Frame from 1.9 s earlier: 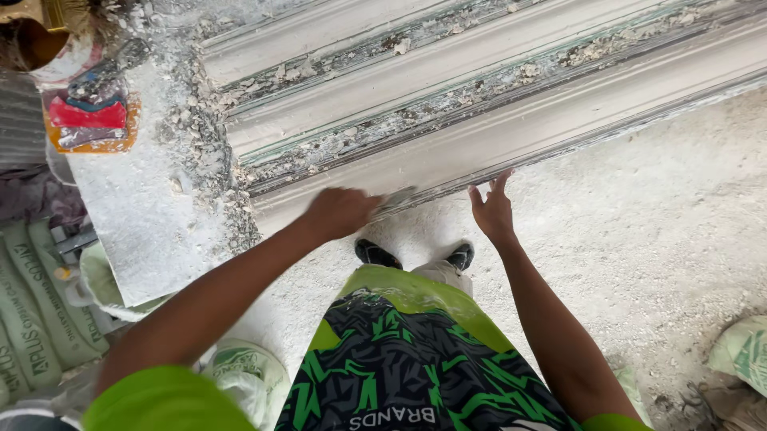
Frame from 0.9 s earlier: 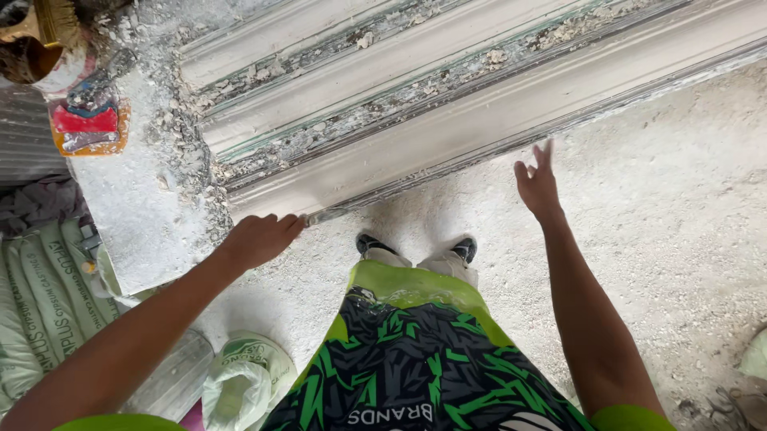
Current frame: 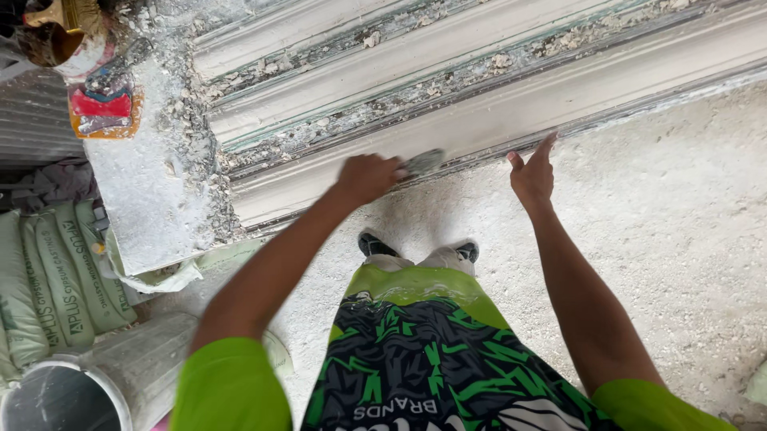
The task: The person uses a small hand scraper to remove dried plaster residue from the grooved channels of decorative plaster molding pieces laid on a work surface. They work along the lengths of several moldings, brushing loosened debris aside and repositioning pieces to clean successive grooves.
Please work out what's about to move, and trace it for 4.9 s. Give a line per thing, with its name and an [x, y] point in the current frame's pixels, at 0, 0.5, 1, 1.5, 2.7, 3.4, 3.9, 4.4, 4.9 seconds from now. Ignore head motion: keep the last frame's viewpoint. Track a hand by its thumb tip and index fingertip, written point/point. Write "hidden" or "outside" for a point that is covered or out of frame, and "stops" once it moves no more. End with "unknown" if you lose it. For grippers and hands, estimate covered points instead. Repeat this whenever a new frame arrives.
purple-handled metal hand scraper: [410, 168] [421, 167] [417, 168] [519, 141] [430, 183] [471, 159] [578, 124] [653, 92] [567, 120]
left hand: [403, 175]/[394, 169] [418, 170]/[412, 165] [413, 175]/[405, 170] [512, 141]/[497, 144] [413, 192]/[423, 181] [442, 169]/[461, 154] [568, 139]/[572, 121] [641, 98]/[637, 96] [557, 125]/[558, 114]
right hand: [507, 150]/[558, 126] [514, 147]/[576, 129] [534, 157]/[564, 132] [574, 188]/[571, 171] [605, 145]/[626, 125] [675, 104]/[729, 77] [670, 105]/[728, 79] [693, 96]/[740, 74] [697, 93]/outside

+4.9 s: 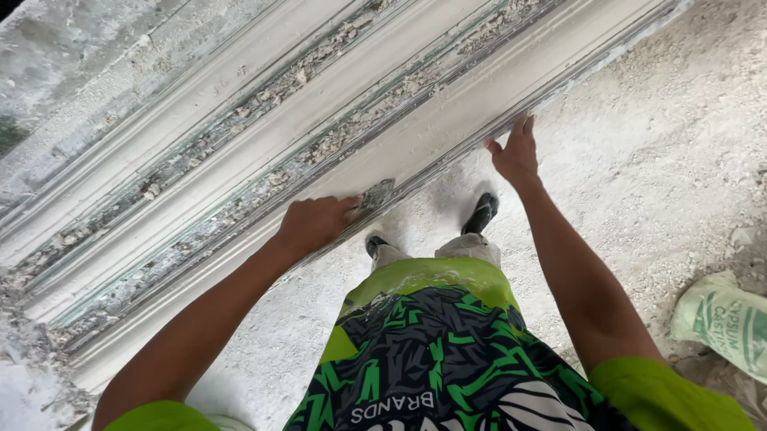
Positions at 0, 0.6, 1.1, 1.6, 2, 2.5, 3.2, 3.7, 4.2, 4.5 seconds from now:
purple-handled metal hand scraper: [364, 204] [422, 175] [427, 179] [495, 132] [495, 77] [442, 96] [436, 95] [430, 102] [431, 104] [434, 110]
left hand: [353, 214]/[358, 197] [410, 185]/[417, 167] [399, 203]/[419, 182] [483, 150]/[481, 148] [497, 103]/[489, 101] [437, 108]/[463, 76] [449, 101]/[467, 74] [446, 105]/[442, 69] [444, 107]/[465, 83] [447, 113]/[465, 88]
right hand: [480, 136]/[529, 102] [546, 114]/[568, 77] [535, 108]/[560, 63] [555, 103]/[587, 60] [545, 105]/[548, 111] [489, 146]/[487, 98] [497, 171]/[480, 138] [493, 175]/[476, 139] [491, 167]/[478, 145] [487, 177]/[476, 149]

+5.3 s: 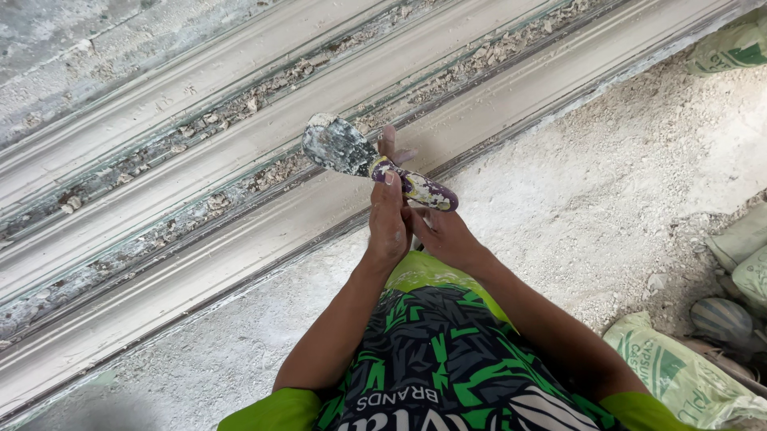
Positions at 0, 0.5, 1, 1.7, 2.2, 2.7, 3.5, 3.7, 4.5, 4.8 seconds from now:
purple-handled metal hand scraper: [376, 165] [375, 167] [390, 160] [348, 218] [468, 157] [345, 232] [442, 171] [413, 195] [441, 181] [528, 128]
left hand: [390, 174]/[390, 134] [393, 172]/[393, 131] [407, 172]/[418, 150] [343, 228]/[346, 209] [465, 162]/[469, 152] [307, 248]/[337, 229] [434, 191]/[431, 174] [420, 204]/[412, 191] [426, 197]/[442, 178] [514, 140]/[518, 130]
right hand: [409, 217]/[396, 210] [414, 208]/[409, 191] [429, 194]/[438, 179] [473, 161]/[515, 135] [470, 159]/[513, 129] [494, 156]/[528, 128] [570, 105]/[618, 72] [564, 110]/[604, 86] [590, 109]/[610, 83] [597, 108]/[619, 77]

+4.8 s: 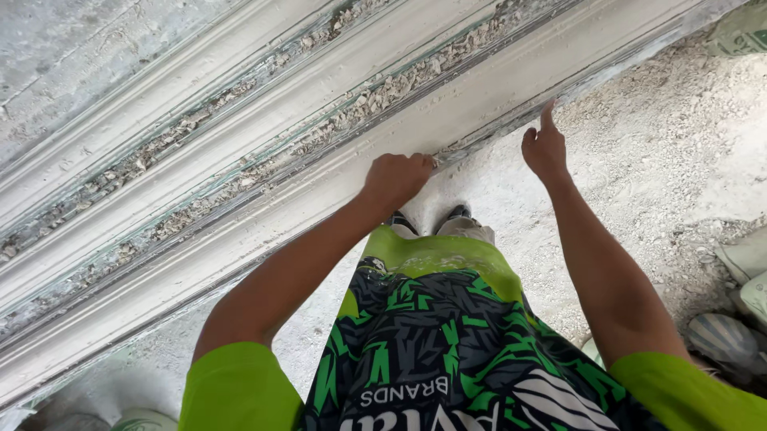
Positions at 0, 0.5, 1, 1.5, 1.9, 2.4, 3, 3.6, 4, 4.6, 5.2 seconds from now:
purple-handled metal hand scraper: [436, 160] [343, 222] [532, 104] [413, 176] [419, 167] [582, 76] [519, 116] [474, 139] [627, 51] [604, 70] [558, 97]
left hand: [421, 174]/[427, 163] [315, 244]/[336, 223] [517, 116]/[525, 105] [386, 196]/[405, 179] [396, 184]/[411, 169] [567, 81]/[565, 90] [510, 124]/[509, 127] [454, 150]/[470, 132] [613, 69]/[607, 70] [573, 92]/[580, 75] [544, 111]/[551, 97]
right hand: [530, 127]/[556, 91] [520, 129]/[559, 97] [570, 112]/[566, 90] [574, 80]/[618, 47] [602, 68]/[629, 38] [622, 77]/[643, 31] [614, 78]/[625, 40] [667, 64]/[690, 30] [643, 47]/outside [632, 59]/outside [639, 54]/outside

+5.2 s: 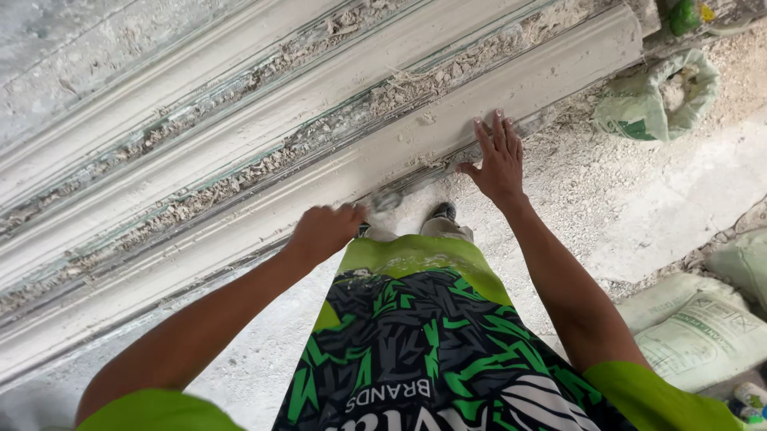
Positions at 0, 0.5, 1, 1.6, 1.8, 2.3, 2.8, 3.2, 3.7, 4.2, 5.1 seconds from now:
purple-handled metal hand scraper: [369, 207] [364, 201] [373, 188] [447, 163] [481, 149] [573, 124] [602, 104] [494, 181] [373, 240] [278, 303] [131, 399]
left hand: [355, 220]/[363, 207] [352, 215]/[354, 210] [370, 201]/[379, 183] [431, 187]/[449, 159] [475, 167]/[486, 142] [568, 140]/[574, 109] [604, 119]/[614, 87] [498, 189]/[493, 166] [397, 247]/[374, 243] [300, 310]/[265, 305] outside
right hand: [454, 167]/[477, 115] [457, 166]/[481, 111] [462, 165]/[485, 106] [525, 158]/[522, 154] [540, 149]/[533, 160] [580, 128]/[566, 128] [606, 127]/[594, 120] [559, 166]/[547, 168] [448, 184]/[452, 187] [299, 291]/[304, 308] [136, 404]/[141, 397]

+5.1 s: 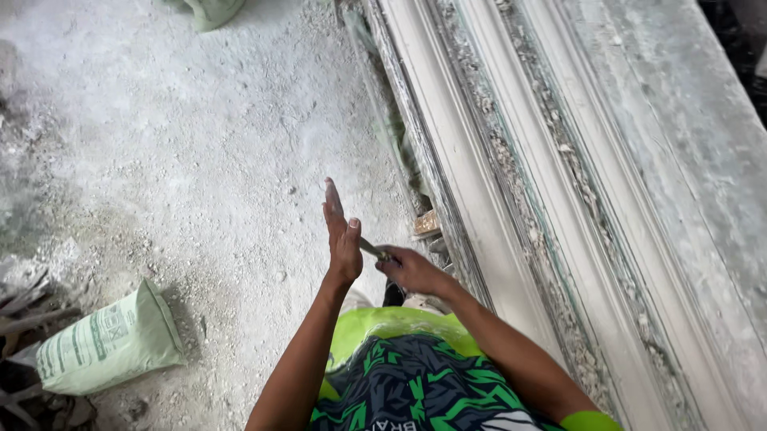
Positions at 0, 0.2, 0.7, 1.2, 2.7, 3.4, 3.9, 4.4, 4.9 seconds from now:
purple-handled metal hand scraper: [376, 251] [365, 220] [332, 121] [391, 42] outside outside outside stops
left hand: [355, 222]/[330, 186] [338, 185]/[313, 156] [298, 58]/[281, 36] [338, 1]/outside outside outside outside outside outside
right hand: [376, 264]/[372, 255] [365, 232]/[360, 226] [330, 132]/[328, 131] [380, 53]/[390, 42] outside outside outside/[469, 5] stops

